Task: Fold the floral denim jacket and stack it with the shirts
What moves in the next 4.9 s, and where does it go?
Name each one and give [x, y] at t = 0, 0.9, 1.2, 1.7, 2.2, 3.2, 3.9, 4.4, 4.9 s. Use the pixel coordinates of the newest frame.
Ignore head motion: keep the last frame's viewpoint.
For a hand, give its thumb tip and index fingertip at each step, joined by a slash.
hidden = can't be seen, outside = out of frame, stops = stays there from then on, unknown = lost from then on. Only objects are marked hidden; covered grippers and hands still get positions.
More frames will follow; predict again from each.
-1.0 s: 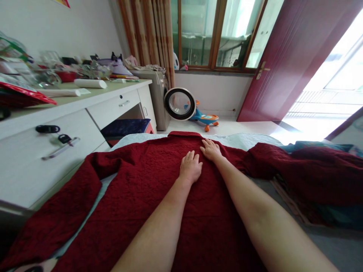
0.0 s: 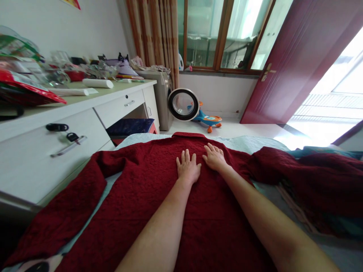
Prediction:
dark red textured shirt: [183, 200] [186, 217] [183, 228] [189, 223] [191, 223] [190, 223] [188, 223] [187, 224] [187, 226]
left hand: [200, 164]/[195, 155] [201, 163]/[195, 154] [202, 188]/[200, 180] [173, 222]/[169, 196] [173, 222]/[169, 196] [173, 218]/[169, 196] [170, 216]/[169, 196] [144, 186]/[141, 174] [146, 199]/[150, 188]
right hand: [203, 155]/[204, 146] [219, 199]/[219, 183] [220, 201]/[219, 186] [225, 209]/[224, 194] [225, 212]/[225, 197] [229, 212]/[225, 197] stops

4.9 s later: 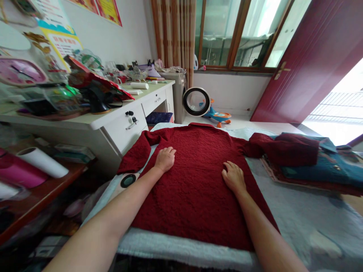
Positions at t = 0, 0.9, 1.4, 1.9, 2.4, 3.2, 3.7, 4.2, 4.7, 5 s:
left hand: [175, 156]/[177, 152] [194, 182]/[197, 171] [194, 183]/[196, 172] [174, 169]/[166, 161] [185, 176]/[183, 164] [207, 207]/[210, 193] [199, 217]/[199, 207] [199, 201]/[197, 200] [195, 212]/[199, 213] [194, 231]/[199, 220]
right hand: [225, 169]/[224, 163] [212, 171]/[212, 162] [210, 183]/[212, 171] [210, 182]/[212, 171] [220, 178]/[223, 167] [222, 199]/[219, 187] [214, 205]/[211, 205] [215, 200]/[212, 200] [214, 206]/[212, 201] [217, 203]/[214, 205]

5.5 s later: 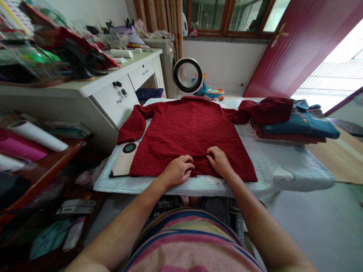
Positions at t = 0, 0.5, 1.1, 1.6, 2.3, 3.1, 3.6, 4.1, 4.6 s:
left hand: [191, 172]/[195, 171] [197, 176]/[199, 172] [198, 175]/[199, 175] [196, 176]/[198, 176] [198, 175]/[201, 171] [188, 175]/[194, 170] [183, 171]/[188, 170] [172, 175]/[178, 172] [160, 165]/[156, 166]
right hand: [208, 156]/[207, 155] [219, 161]/[218, 160] [224, 160]/[224, 159] [231, 178]/[227, 167] [244, 170]/[241, 167] [210, 162]/[209, 154] [207, 158]/[206, 158] [205, 157]/[205, 158] [191, 162]/[190, 152]

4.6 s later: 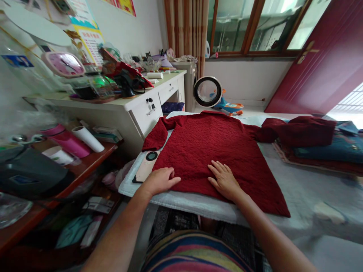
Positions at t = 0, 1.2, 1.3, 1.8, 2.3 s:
left hand: [179, 177]/[174, 178] [208, 172]/[206, 159] [210, 168]/[206, 158] [227, 162]/[225, 152] [225, 150]/[220, 136]
right hand: [209, 178]/[208, 167] [242, 163]/[244, 155] [248, 162]/[249, 156] [271, 138]/[277, 134] [239, 162]/[233, 159]

